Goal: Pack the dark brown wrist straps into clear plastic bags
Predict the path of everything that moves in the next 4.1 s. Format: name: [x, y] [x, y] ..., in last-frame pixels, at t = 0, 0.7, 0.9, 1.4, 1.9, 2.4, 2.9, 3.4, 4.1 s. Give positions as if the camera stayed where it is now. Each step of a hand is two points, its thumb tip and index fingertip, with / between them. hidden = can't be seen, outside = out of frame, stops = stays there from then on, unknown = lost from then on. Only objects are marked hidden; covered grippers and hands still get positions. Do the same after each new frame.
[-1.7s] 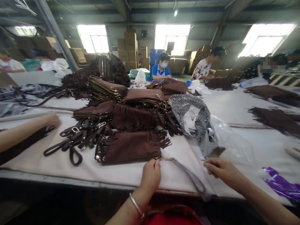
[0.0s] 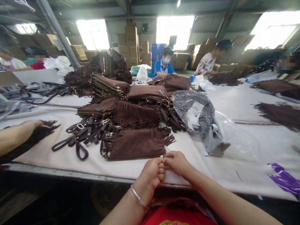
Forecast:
left hand: [163, 160]/[163, 162] [165, 158]/[167, 166] [168, 162]/[170, 170] [165, 157]/[165, 163] [162, 161]/[163, 164] [160, 161]/[163, 164] [162, 163]/[166, 165] [158, 163]/[161, 152] [161, 153]/[163, 155]

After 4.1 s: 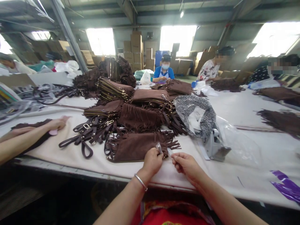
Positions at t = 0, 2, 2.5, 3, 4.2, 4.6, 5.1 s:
brown fringed pouch with plastic-wrapped wrist strap: [138, 147] [175, 85] stops
brown fringed pouch with dark wrist strap: [150, 95] [150, 95] [149, 94] [154, 118] [158, 143] [158, 142] [153, 136]
left hand: [163, 154]/[164, 157] [166, 103]/[166, 105] [158, 97]/[156, 96] [153, 110]/[156, 110] [174, 170]/[176, 172] [177, 154]/[182, 164] [170, 137]/[172, 140]

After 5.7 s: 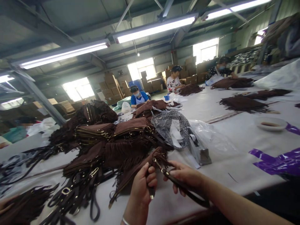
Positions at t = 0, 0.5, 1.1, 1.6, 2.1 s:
brown fringed pouch with dark wrist strap: [137, 169] [147, 174] [144, 174] stops
left hand: [150, 163]/[151, 167] [172, 186]/[177, 192] [173, 184]/[175, 185] [171, 185]/[174, 187] [172, 185]/[177, 190]
right hand: [171, 174]/[164, 165] [196, 196]/[197, 201] [178, 200]/[173, 196] [176, 199]/[180, 209] [176, 201]/[179, 214]

